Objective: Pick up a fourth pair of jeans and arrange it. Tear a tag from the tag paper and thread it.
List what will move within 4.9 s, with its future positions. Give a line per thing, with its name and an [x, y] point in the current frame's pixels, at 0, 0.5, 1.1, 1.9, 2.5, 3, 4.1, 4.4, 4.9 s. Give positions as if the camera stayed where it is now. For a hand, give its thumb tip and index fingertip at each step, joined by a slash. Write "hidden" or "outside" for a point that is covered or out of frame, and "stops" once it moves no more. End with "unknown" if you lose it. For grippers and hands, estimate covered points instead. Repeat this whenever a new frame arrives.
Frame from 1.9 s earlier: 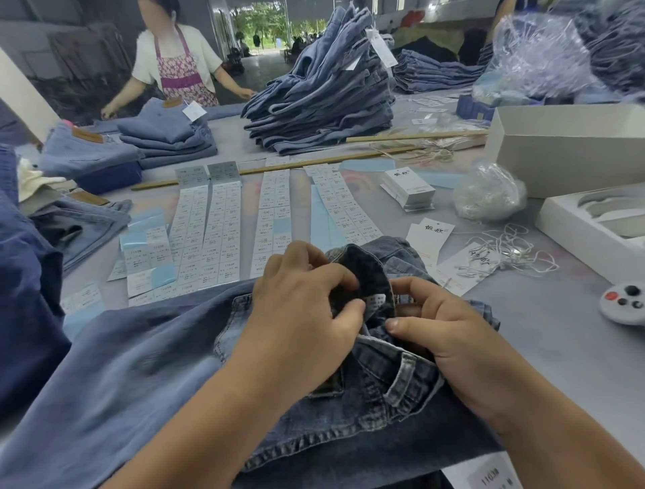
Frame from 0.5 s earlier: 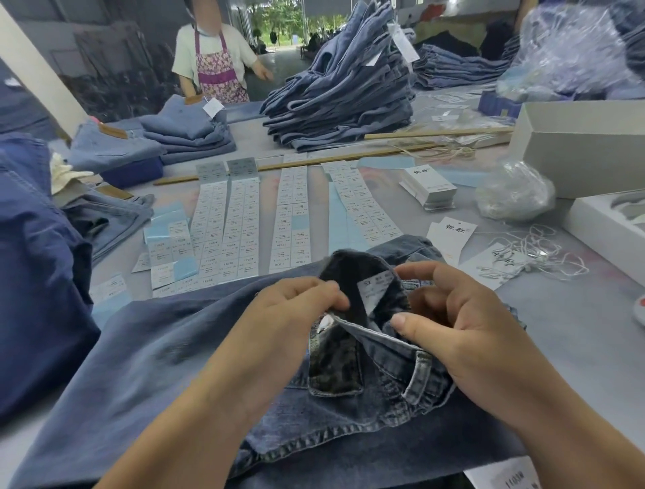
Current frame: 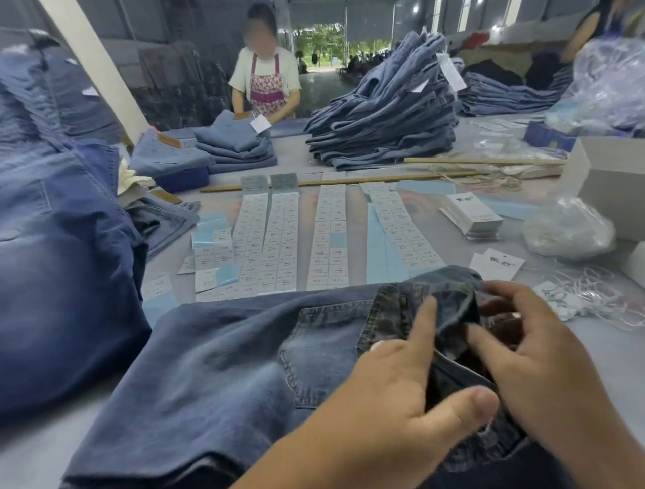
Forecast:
blue jeans with camouflage trim: [302, 378] [299, 380] [327, 366] stops
short blue-backed label sheet: [214, 259] [214, 259] [214, 260] [217, 245] [222, 244] [226, 245] [223, 256] [220, 251] [218, 259]
small XS size sticker: hidden hidden [205, 278] [202, 260] [202, 261] [204, 262] [206, 249] [206, 245] [339, 213]
left hand: [506, 396]/[446, 283] [394, 362]/[399, 337] [189, 287]/[192, 289] [188, 260]/[192, 263] [186, 259]/[193, 262] [200, 268]/[199, 267] [185, 254]/[187, 259] [195, 247]/[195, 250] [331, 213]/[334, 211]
right hand: [462, 322]/[471, 286] [243, 227]/[237, 224] [244, 277]/[238, 275] [216, 266]/[231, 254] [214, 266]/[224, 250] [214, 267]/[219, 245] [232, 272]/[235, 253] [227, 268]/[237, 242] [347, 213]/[347, 226]

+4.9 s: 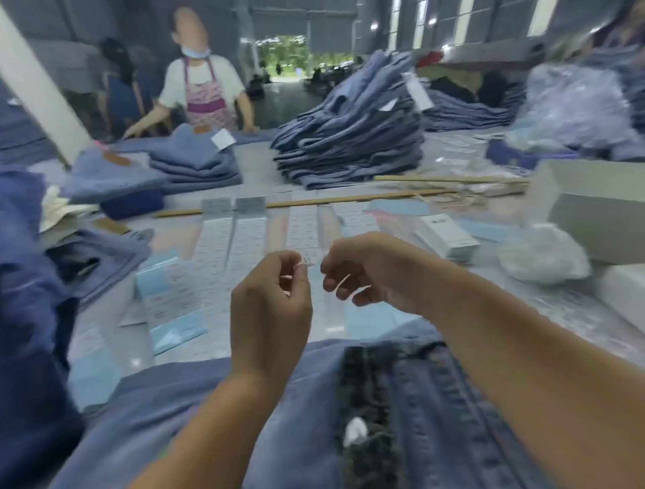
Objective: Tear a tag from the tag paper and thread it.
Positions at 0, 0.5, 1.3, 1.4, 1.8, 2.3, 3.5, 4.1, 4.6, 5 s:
small XS size sticker: [311, 264] [598, 311] [503, 307] [490, 304] [481, 304] [506, 267] [454, 317] [441, 320] [460, 371] [406, 430]
white paper hang tag: hidden [541, 315] [467, 310] [464, 310] [478, 304] [498, 267] [450, 308] [441, 304] [451, 353] [407, 415]
left hand: [302, 263]/[306, 262] [607, 369]/[598, 314] [455, 307]/[444, 308] [458, 305]/[442, 303] [451, 303]/[451, 302] [466, 278]/[472, 275] [419, 333]/[440, 314] [413, 328]/[427, 318] [448, 336]/[441, 357] [412, 386]/[401, 396]
right hand: [321, 265]/[322, 278] [607, 320]/[613, 335] [511, 316]/[520, 323] [498, 312]/[501, 316] [490, 311]/[492, 321] [510, 276]/[519, 280] [471, 321]/[485, 336] [455, 320]/[466, 340] [437, 320]/[431, 310] [440, 393]/[456, 321]

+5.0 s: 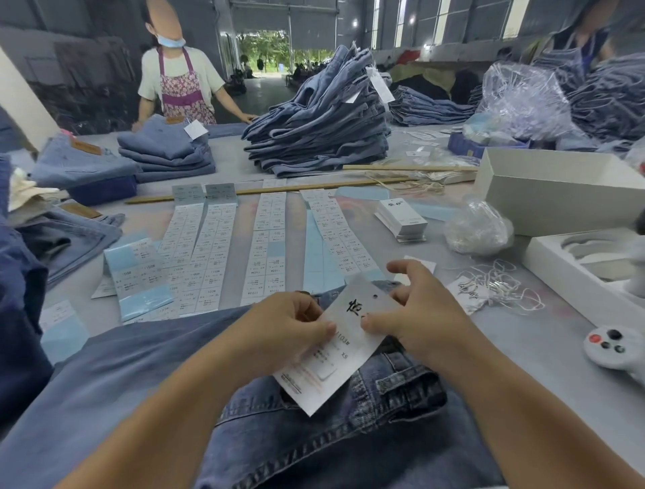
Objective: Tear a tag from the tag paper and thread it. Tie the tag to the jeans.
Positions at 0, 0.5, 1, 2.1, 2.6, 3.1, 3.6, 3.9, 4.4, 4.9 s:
small XS size sticker: [331, 355] [325, 355] [320, 355] [431, 299] [428, 308] [440, 276] [403, 267] [316, 299] [275, 345] [307, 344]
white paper hang tag: [335, 346] [342, 359] [324, 353] [430, 295] [428, 304] [441, 269] [405, 261] [317, 293] [280, 342] [310, 335]
white tag string: hidden hidden hidden hidden [454, 299] [475, 244] [424, 238] [358, 259] [338, 306] [351, 281]
left hand: [338, 321]/[329, 330] [350, 339]/[336, 326] [339, 334]/[339, 329] [425, 269]/[431, 276] [417, 281]/[420, 272] [435, 251]/[453, 256] [418, 225]/[418, 238] [319, 262]/[316, 273] [294, 313]/[287, 318] [316, 299]/[312, 315]
right hand: [360, 326]/[378, 270] [352, 340]/[368, 306] [362, 330]/[377, 321] [473, 302]/[458, 301] [462, 295]/[457, 299] [480, 242]/[480, 246] [425, 238]/[423, 247] [385, 249]/[386, 254] [385, 296]/[365, 284] [370, 248]/[361, 259]

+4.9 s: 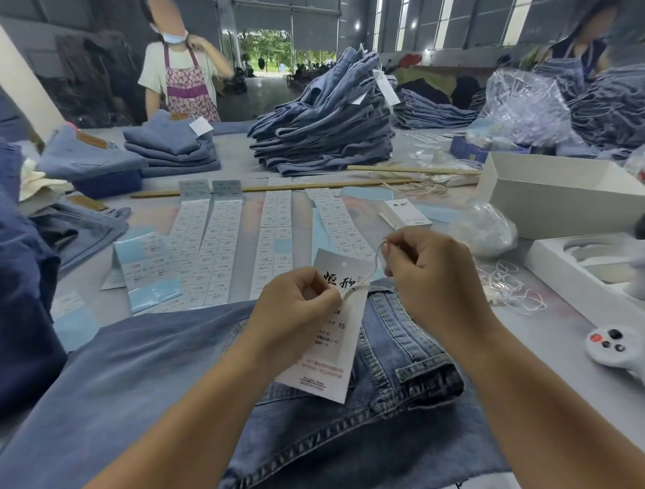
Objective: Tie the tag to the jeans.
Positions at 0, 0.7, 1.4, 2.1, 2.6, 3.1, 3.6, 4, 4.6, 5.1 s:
small XS size sticker: [324, 335] [372, 338] [380, 355] [381, 364] [382, 363] [383, 362] [394, 369] [403, 374] [416, 382] [394, 387]
white paper hang tag: [328, 327] [370, 336] [378, 347] [379, 356] [380, 356] [381, 354] [425, 341] [431, 333] [416, 370] [394, 383]
white tag string: [368, 275] [392, 287] [387, 298] [392, 304] [394, 304] [397, 305] [409, 312] [416, 319] [427, 331] [395, 284]
left hand: [333, 292]/[330, 307] [379, 288]/[365, 270] [389, 301]/[387, 287] [390, 316]/[394, 293] [392, 313]/[397, 289] [394, 313]/[404, 287] [386, 288]/[396, 279] [392, 277]/[396, 279] [410, 274]/[401, 279] [376, 270]/[379, 276]
right hand: [387, 244]/[378, 254] [409, 240]/[394, 278] [399, 268]/[411, 273] [398, 275]/[406, 275] [402, 282]/[408, 281] [401, 279]/[406, 276] [387, 262]/[396, 264] [396, 266]/[400, 258] [403, 271]/[403, 297] [407, 288]/[417, 301]

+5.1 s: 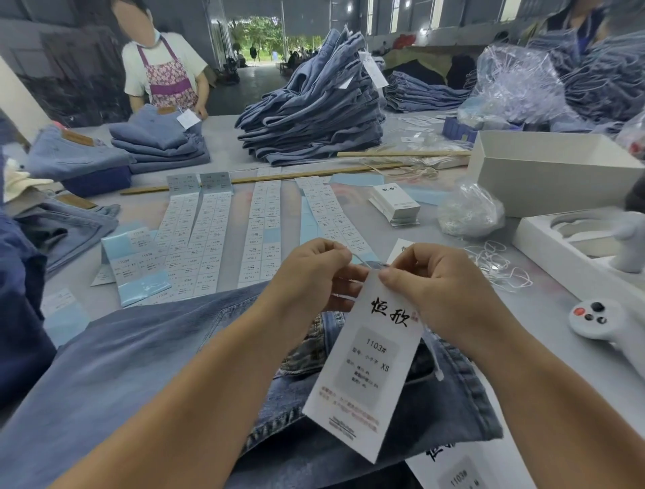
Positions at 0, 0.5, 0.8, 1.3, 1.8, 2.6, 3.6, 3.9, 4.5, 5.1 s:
small XS size sticker: [367, 365] [422, 398] [424, 410] [458, 434] [442, 449] [442, 462] [417, 440] [416, 441] [422, 437] [421, 423]
white paper hang tag: [367, 361] [422, 390] [424, 401] [456, 423] [442, 437] [441, 451] [417, 429] [416, 430] [421, 427] [420, 414]
white tag string: [367, 264] [392, 289] [385, 300] [400, 308] [396, 309] [382, 321] [380, 305] [379, 303] [376, 292] [399, 307]
left hand: [349, 252]/[351, 258] [386, 270]/[388, 278] [383, 277]/[386, 285] [406, 365]/[386, 349] [387, 314]/[375, 319] [377, 309]/[370, 316] [374, 311]/[380, 315] [372, 311]/[388, 303] [370, 280]/[377, 281] [375, 297]/[407, 309]
right hand: [379, 268]/[390, 281] [388, 294]/[389, 300] [383, 305]/[381, 311] [410, 321]/[406, 330] [403, 320]/[405, 329] [386, 329]/[395, 348] [383, 304]/[391, 324] [381, 303]/[389, 321] [382, 292]/[390, 313] [402, 268]/[399, 283]

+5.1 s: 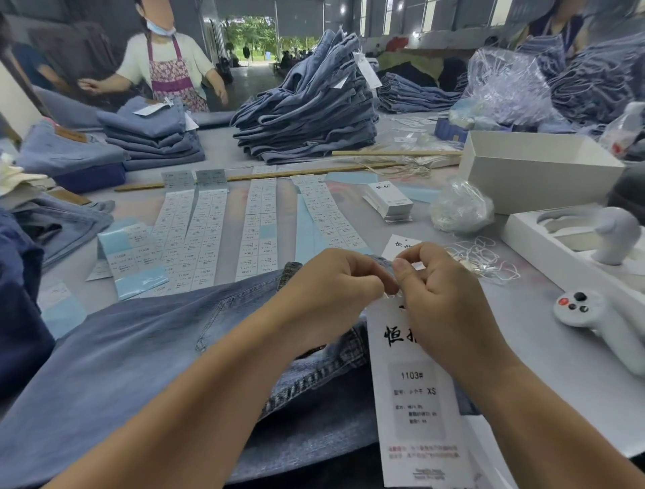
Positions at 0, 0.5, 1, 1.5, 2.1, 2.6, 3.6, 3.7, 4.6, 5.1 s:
small XS size sticker: [415, 399] [406, 395] [407, 399] [396, 388] [425, 400] [422, 409] [421, 405] [420, 405] [416, 410] [418, 414]
white paper hang tag: [414, 391] [406, 388] [407, 392] [396, 380] [423, 392] [420, 401] [419, 398] [418, 397] [414, 401] [416, 405]
white tag string: [394, 292] [391, 289] [388, 286] [385, 283] [387, 280] [397, 282] [395, 286] [394, 286] [393, 301] [352, 292]
left hand: [372, 283]/[403, 293] [397, 294]/[413, 298] [397, 298]/[392, 312] [372, 272]/[377, 284] [374, 265]/[370, 287] [373, 260]/[373, 248] [380, 254]/[375, 246] [379, 254]/[375, 246] [373, 253]/[366, 247] [349, 262]/[351, 253]
right hand: [397, 256]/[394, 271] [403, 249]/[397, 254] [405, 250]/[398, 273] [391, 291]/[396, 302] [396, 263]/[389, 268] [407, 258]/[395, 251] [388, 255]/[382, 259] [384, 255]/[380, 259] [376, 258]/[375, 258] [371, 280]/[373, 287]

